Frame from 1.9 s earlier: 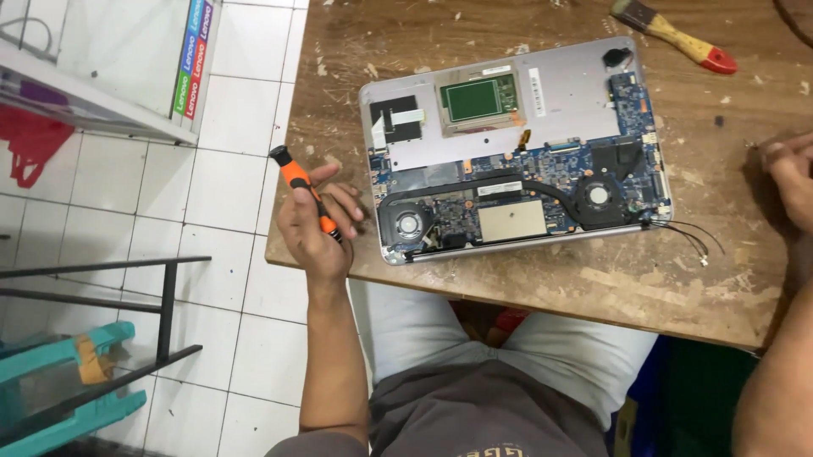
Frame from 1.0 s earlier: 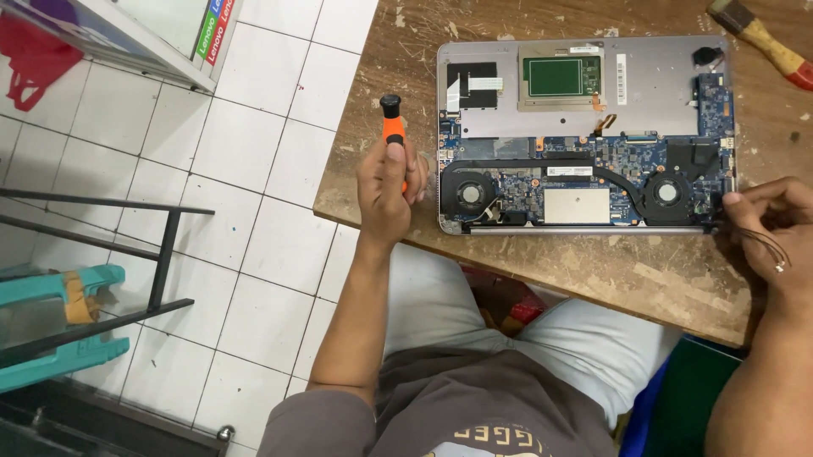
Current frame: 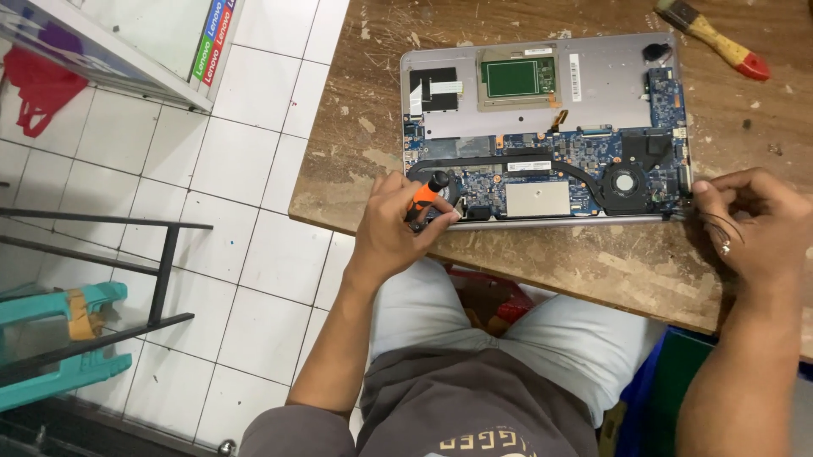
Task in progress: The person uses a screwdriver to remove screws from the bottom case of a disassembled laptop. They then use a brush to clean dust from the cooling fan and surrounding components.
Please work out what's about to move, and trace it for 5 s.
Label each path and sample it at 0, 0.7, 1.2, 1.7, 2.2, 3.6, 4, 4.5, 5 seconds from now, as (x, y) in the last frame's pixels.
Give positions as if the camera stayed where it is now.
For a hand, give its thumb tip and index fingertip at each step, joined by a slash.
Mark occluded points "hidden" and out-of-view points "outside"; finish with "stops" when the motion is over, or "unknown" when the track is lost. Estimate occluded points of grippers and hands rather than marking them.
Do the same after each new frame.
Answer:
orange and black screwdriver: (423, 199) (420, 197) (423, 196) (427, 206) (432, 201) (431, 182) (426, 198) (424, 212) (418, 208)
left hand: (459, 217)/(444, 215) (450, 197)/(432, 213) (452, 194)/(424, 216) (450, 190)/(430, 211) (452, 196)/(426, 219) (469, 193)/(426, 208) (451, 189)/(428, 219) (458, 195)/(451, 192) (449, 189)/(441, 196)
right hand: (698, 180)/(709, 189) (599, 169)/(618, 177) (471, 192)/(474, 189) (466, 189)/(466, 186) (463, 193)/(470, 186) (466, 173)/(466, 167) (493, 167)/(494, 164) (749, 57)/(768, 46) (723, 64)/(739, 49)

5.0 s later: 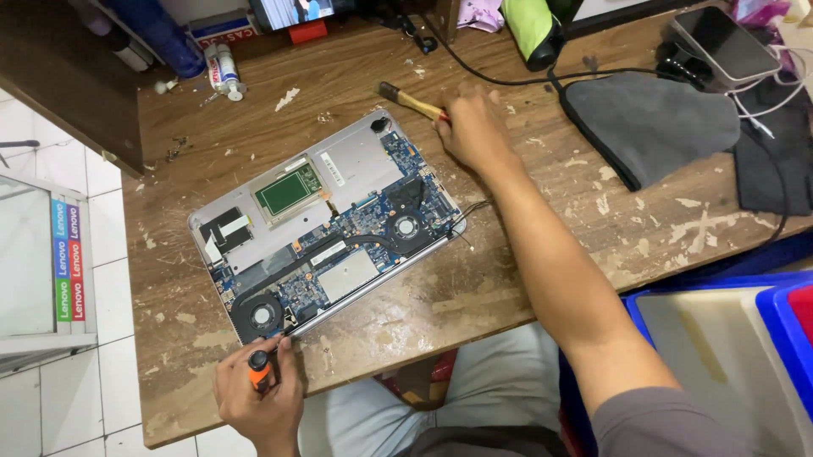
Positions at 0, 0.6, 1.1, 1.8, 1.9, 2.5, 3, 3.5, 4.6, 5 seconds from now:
orange and black screwdriver: (260, 372) (270, 368) (287, 398) (297, 398) (285, 392) (279, 367) stops
paintbrush with red-tipped wooden handle: (426, 109) (408, 149) (331, 273) (339, 302) (341, 302) (334, 347) (326, 348) (332, 343) (330, 344) (342, 340)
left hand: (281, 336)/(279, 347) (283, 339)/(281, 347) (291, 351)/(286, 388) (296, 355)/(279, 389) (291, 356)/(265, 392) (299, 356)/(263, 379) stops
right hand: (435, 124)/(438, 110) (402, 131)/(409, 128) (320, 284)/(325, 262) (313, 341)/(306, 332) (314, 347)/(307, 336) (310, 380)/(307, 373) (315, 380)/(319, 372) (320, 375)/(314, 368) (314, 377)/(317, 369) (312, 377)/(308, 372)

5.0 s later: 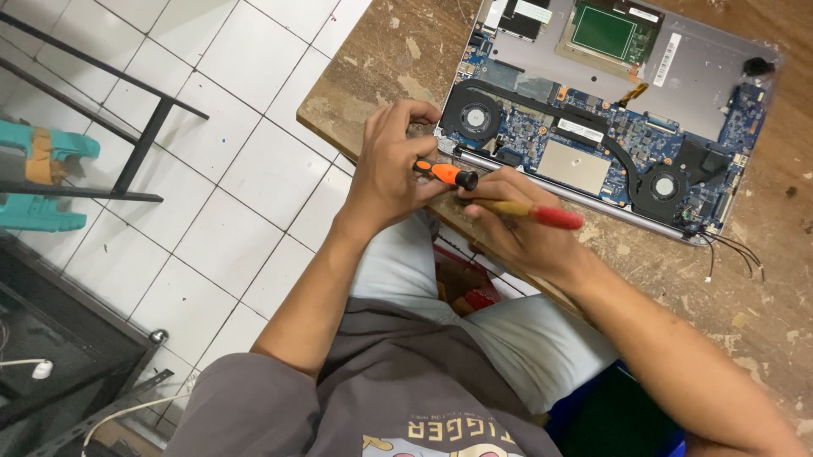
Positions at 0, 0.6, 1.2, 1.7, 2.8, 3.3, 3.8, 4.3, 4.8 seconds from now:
orange and black screwdriver: (442, 173) (443, 172) (446, 171) (446, 172) (447, 163) (425, 67) (426, 88) stops
paintbrush with red-tipped wooden handle: (517, 209) (492, 215) (488, 199) (489, 195) (492, 191) (519, 181) (535, 179) (605, 169) (612, 167)
left hand: (455, 179)/(422, 168) (452, 180)/(423, 170) (456, 178)/(421, 170) (457, 177)/(422, 171) (462, 175)/(424, 161) (411, 98)/(408, 97) (424, 101)/(411, 88) (440, 120)/(429, 93) (483, 181)/(479, 173)
right hand: (467, 208)/(463, 200) (463, 211)/(462, 206) (462, 211)/(467, 211) (465, 209)/(464, 207) (465, 207)/(462, 207) (479, 197)/(475, 198) (490, 191)/(495, 202) (543, 169)/(528, 166) (555, 165)/(541, 152)

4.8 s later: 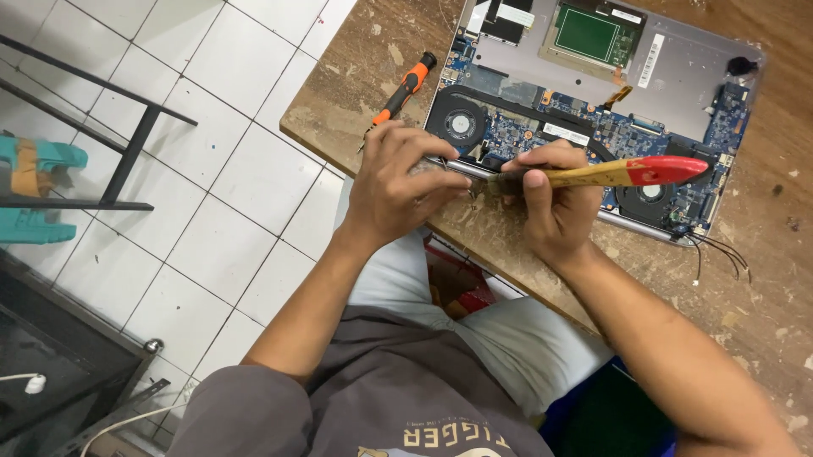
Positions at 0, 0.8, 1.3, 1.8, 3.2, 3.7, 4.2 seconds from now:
paintbrush with red-tipped wooden handle: (597, 175) (585, 174) (570, 179) (550, 196) (495, 191) (527, 203) (497, 194)
left hand: (469, 189)/(466, 182) (466, 181)/(457, 175) (464, 182)/(453, 177) (456, 198)/(448, 189) (460, 186)/(463, 156) stops
right hand: (540, 174)/(526, 161) (520, 173)/(513, 161) (504, 178)/(501, 169) (486, 187)/(489, 177) (468, 194)/(479, 195) (468, 208)/(471, 193) (466, 208)/(473, 202)

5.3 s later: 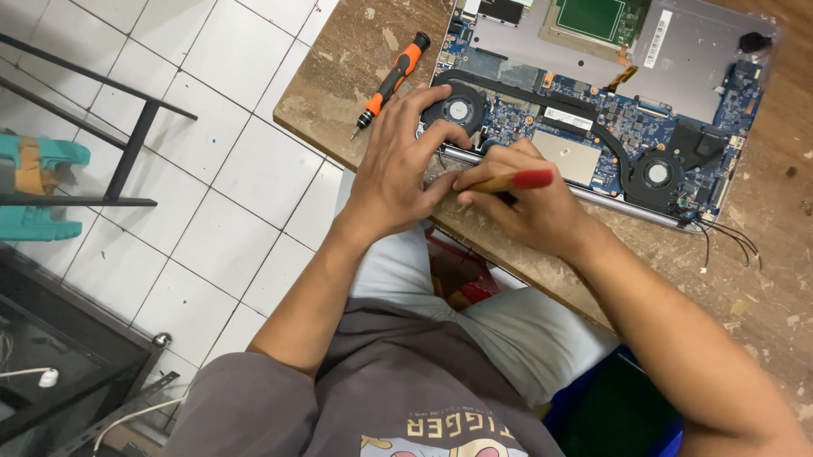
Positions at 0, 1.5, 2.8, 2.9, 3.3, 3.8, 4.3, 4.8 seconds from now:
paintbrush with red-tipped wooden handle: (500, 183) (489, 175) (511, 167) (488, 176) (506, 172) (504, 170) (495, 174) (489, 178)

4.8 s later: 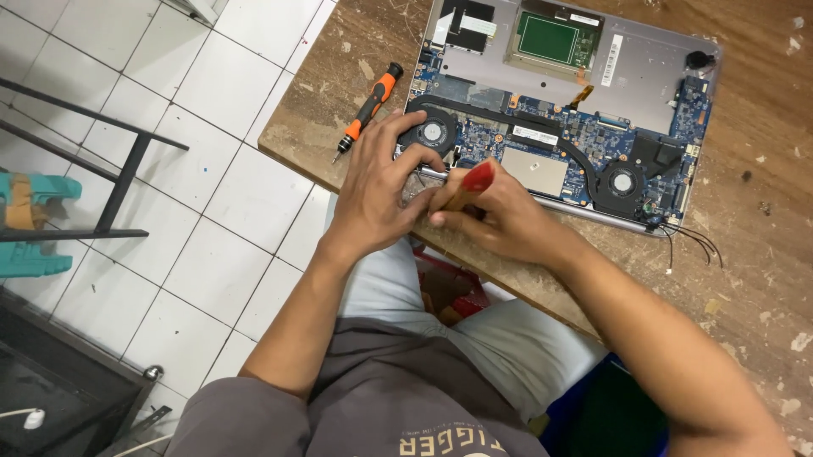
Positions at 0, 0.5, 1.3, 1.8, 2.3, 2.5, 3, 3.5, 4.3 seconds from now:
paintbrush with red-tipped wooden handle: (462, 194) (457, 198) (461, 195) (452, 202) (462, 193) (468, 188) (497, 157) (526, 138) (556, 132)
left hand: (435, 192)/(435, 169) (435, 193)/(435, 170) (436, 191)/(436, 171) (438, 192)/(436, 171) (438, 193)/(436, 172) (436, 193)/(436, 173) (438, 188)/(435, 174) (444, 183)/(435, 173) (441, 186)/(431, 188)
right hand: (431, 217)/(426, 210) (430, 218)/(423, 210) (430, 218)/(427, 213) (429, 217)/(426, 211) (430, 211)/(429, 210) (430, 215)/(426, 212) (451, 185)/(440, 191) (480, 162)/(464, 174) (523, 136)/(498, 153)

